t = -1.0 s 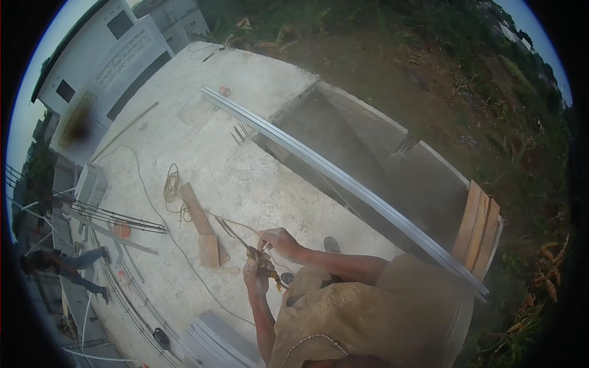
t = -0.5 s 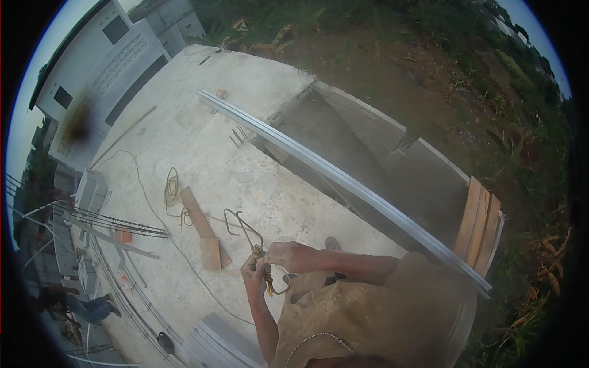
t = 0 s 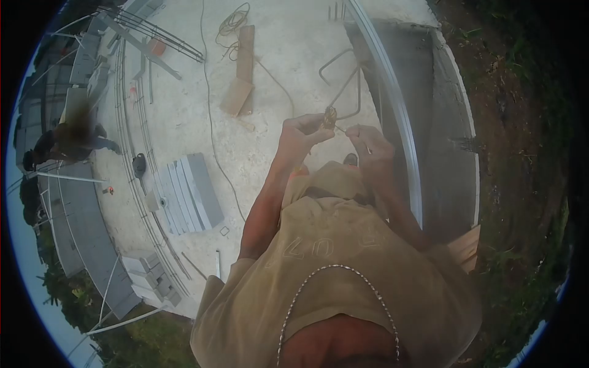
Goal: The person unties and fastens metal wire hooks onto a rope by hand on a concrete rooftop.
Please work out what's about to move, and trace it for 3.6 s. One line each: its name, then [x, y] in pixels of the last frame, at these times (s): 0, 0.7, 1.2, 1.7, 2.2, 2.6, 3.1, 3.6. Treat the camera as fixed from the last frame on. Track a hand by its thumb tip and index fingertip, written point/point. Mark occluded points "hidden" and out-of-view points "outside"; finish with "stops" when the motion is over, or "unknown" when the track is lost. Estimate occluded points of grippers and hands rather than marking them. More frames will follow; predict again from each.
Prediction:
bent metal wire hooks: [341, 88] [344, 166] [342, 185] [353, 184] [353, 149] [352, 133] [306, 118] [368, 168]
long tan rope with yellow frayed end: [287, 95] [267, 130] [261, 141] [266, 144] [273, 141] [273, 137] [272, 136] [267, 148]
left hand: [330, 135]/[325, 119] [332, 168]/[328, 158] [327, 199]/[326, 180] [337, 193]/[331, 177] [329, 180]/[322, 167] [312, 153]/[319, 164] [291, 146]/[304, 150] [310, 171]/[309, 186]
right hand: [354, 137]/[352, 131] [332, 161]/[336, 159] [329, 171]/[325, 163] [335, 169]/[338, 160] [340, 169]/[346, 164] [329, 163]/[332, 159] [338, 176]/[343, 174] [341, 132]/[344, 129]

